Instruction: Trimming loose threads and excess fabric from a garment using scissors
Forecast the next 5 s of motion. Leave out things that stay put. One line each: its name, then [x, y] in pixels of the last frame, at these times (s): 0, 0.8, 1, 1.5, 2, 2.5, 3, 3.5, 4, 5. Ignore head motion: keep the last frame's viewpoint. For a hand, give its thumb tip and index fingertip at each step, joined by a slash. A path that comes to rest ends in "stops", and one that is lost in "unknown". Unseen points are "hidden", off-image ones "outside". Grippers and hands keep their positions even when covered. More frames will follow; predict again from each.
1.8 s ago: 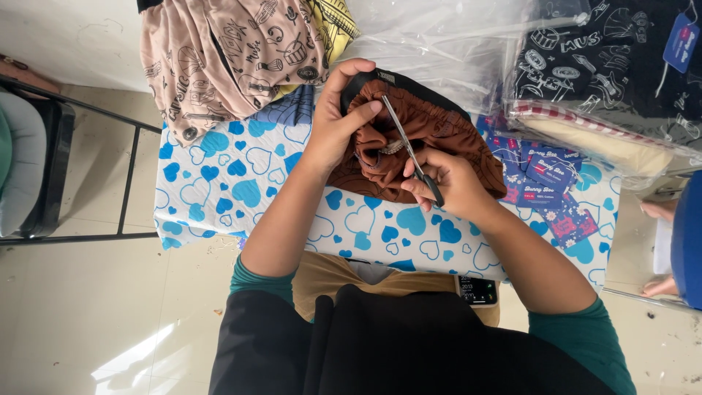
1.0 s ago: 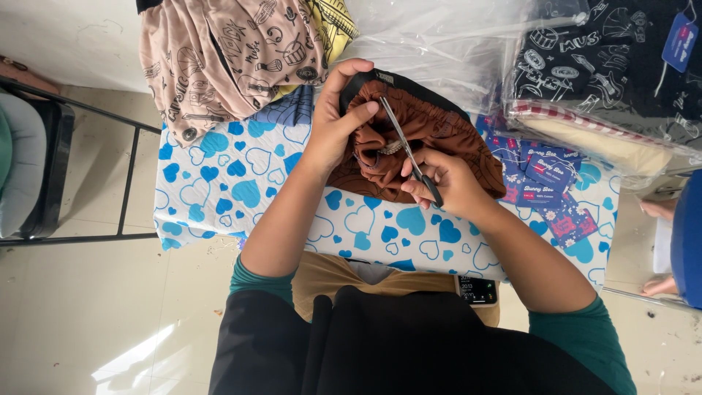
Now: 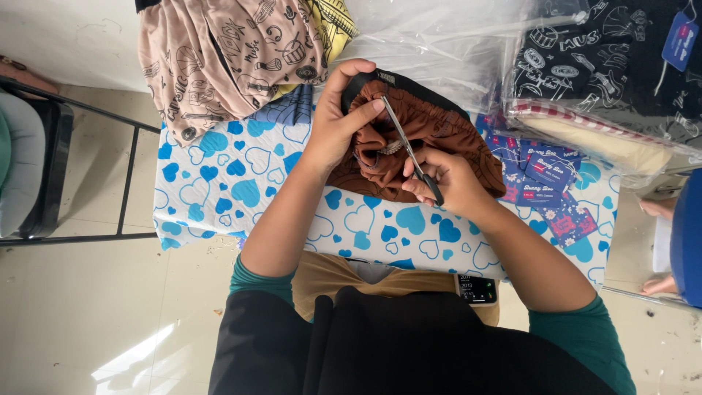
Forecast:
brown shorts with black waistband: [410, 138] [412, 140] [412, 140] [409, 140] [408, 141] [402, 138] [396, 137] [397, 137] [402, 138] [411, 153]
black-handled scissors: [411, 153] [410, 152] [411, 151] [432, 146] [477, 134] [479, 132] [477, 130] [478, 130] [470, 132] [439, 143]
left hand: [380, 100]/[371, 70] [384, 103]/[375, 73] [387, 104]/[378, 74] [370, 97]/[374, 70] [360, 90]/[375, 73] [337, 73]/[344, 44] [275, 49]/[277, 69] [336, 64]/[332, 55] [350, 96]/[359, 52] [387, 135]/[408, 82]
right hand: [404, 187]/[407, 177] [402, 185]/[405, 177] [402, 184]/[403, 176] [416, 174]/[420, 163] [448, 157]/[447, 136] [450, 151]/[447, 135] [448, 151]/[445, 134] [448, 151]/[446, 135] [439, 152]/[441, 136] [418, 157]/[425, 127]

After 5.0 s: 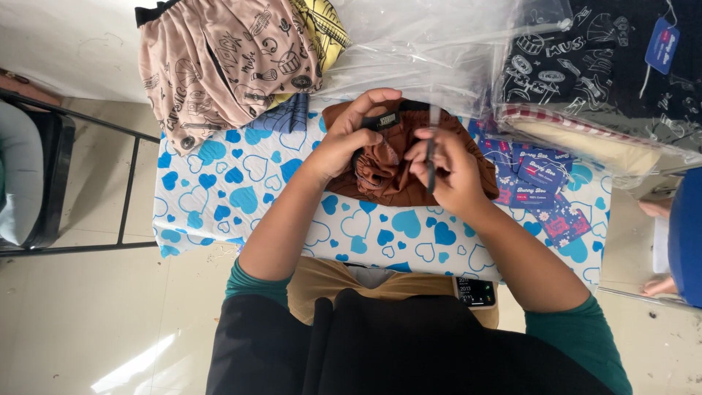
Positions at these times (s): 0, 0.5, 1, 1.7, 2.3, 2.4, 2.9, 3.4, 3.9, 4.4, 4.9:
black-handled scissors: [431, 147] [459, 131] [464, 137] [432, 130] [409, 140] [409, 140] [410, 140] [411, 138] [409, 137] [406, 139] [442, 119]
left hand: [380, 140]/[399, 89] [389, 134]/[407, 103] [398, 140]/[414, 113] [381, 124]/[392, 108] [362, 123]/[390, 120] [364, 123]/[388, 125] [368, 124]/[395, 121] [370, 123]/[396, 119] [370, 122]/[398, 116] [370, 121]/[397, 114] [375, 119]/[386, 110]
right hand: [411, 161]/[418, 131] [429, 140]/[453, 121] [431, 148]/[446, 127] [435, 138]/[447, 120] [428, 153]/[417, 128] [427, 154]/[416, 129] [429, 147]/[419, 129] [427, 150]/[418, 127] [416, 150]/[416, 126] [415, 152]/[416, 131] [423, 138]/[433, 121]

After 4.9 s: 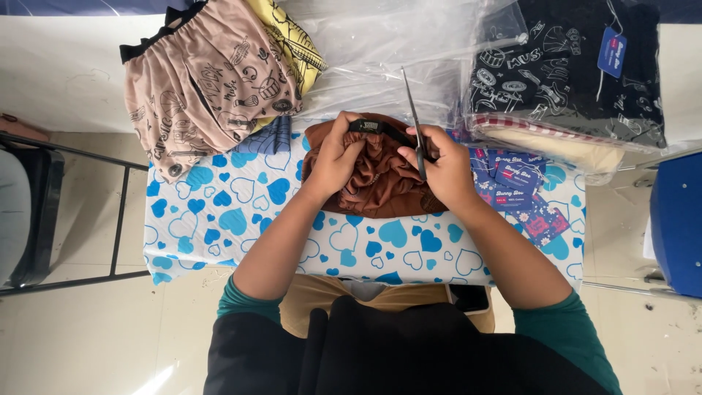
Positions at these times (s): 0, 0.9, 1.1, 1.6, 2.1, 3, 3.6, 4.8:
black-handled scissors: [418, 132] [395, 145] [394, 148] [392, 150] [393, 150] [384, 147] [405, 136] [401, 131]
left hand: [354, 136]/[363, 126] [370, 144]/[369, 128] [369, 148]/[368, 137] [367, 147]/[363, 152] [366, 148]/[354, 154] [360, 140]/[367, 136] [359, 141]/[362, 136] [364, 152]/[368, 145]
right hand: [402, 150]/[409, 134] [408, 158]/[402, 131] [408, 159]/[402, 134] [397, 164]/[400, 142] [395, 167]/[402, 147] [394, 169]/[389, 132] [400, 155]/[406, 120] [395, 153]/[407, 117]

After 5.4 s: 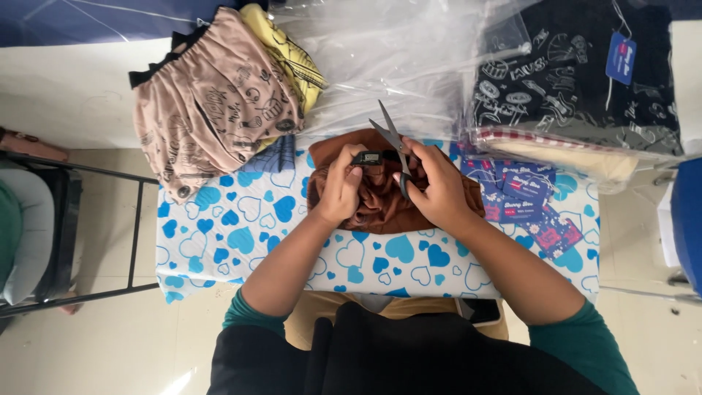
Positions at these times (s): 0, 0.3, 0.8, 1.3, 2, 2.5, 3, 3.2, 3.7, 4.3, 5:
black-handled scissors: [399, 150] [397, 149] [400, 151] [395, 153] [393, 153] [399, 155] [389, 165] [391, 164] [387, 165] [390, 165] [393, 158]
left hand: [355, 165]/[370, 160] [356, 164]/[371, 158] [369, 167]/[372, 160] [369, 171]/[370, 167] [360, 164]/[366, 154] [349, 151]/[359, 147] [356, 162]/[353, 154] [353, 160]/[351, 158] [355, 161]/[353, 150] [356, 160]/[352, 157] [353, 161]/[353, 159]
right hand: [395, 172]/[404, 137] [393, 174]/[402, 139] [396, 173]/[405, 136] [396, 176]/[403, 140] [394, 178]/[399, 140] [402, 173]/[406, 140] [406, 177]/[393, 151] [412, 174]/[394, 150] [404, 179]/[391, 152] [406, 177]/[391, 151] [397, 179]/[398, 146]

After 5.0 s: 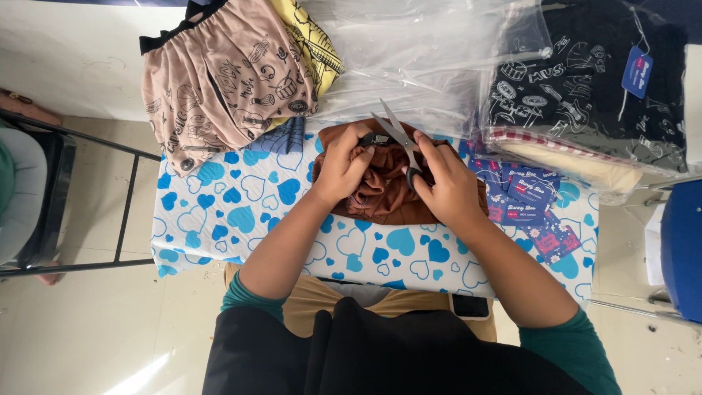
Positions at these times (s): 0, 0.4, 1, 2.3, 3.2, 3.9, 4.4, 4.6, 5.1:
left hand: [369, 146]/[369, 144] [374, 137]/[380, 131] [367, 136]/[374, 125] [374, 140]/[374, 135] [376, 145]/[381, 135] [372, 140]/[381, 127] stops

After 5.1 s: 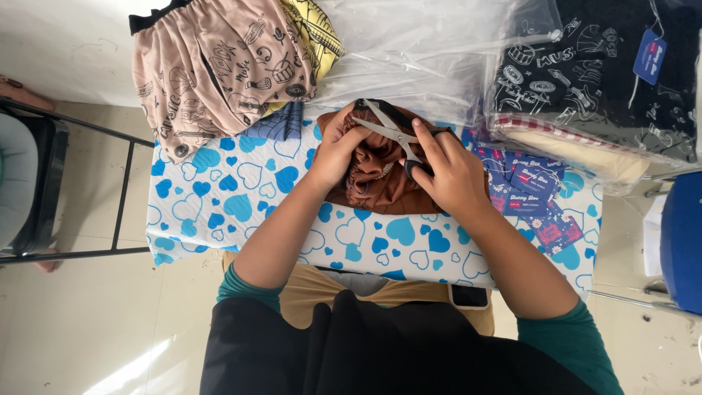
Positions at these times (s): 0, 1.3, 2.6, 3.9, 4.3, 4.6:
right hand: [418, 158]/[415, 123] [411, 156]/[421, 119] [407, 163]/[411, 125] [400, 165]/[409, 122] [407, 163]/[409, 123] [418, 158]/[411, 123]

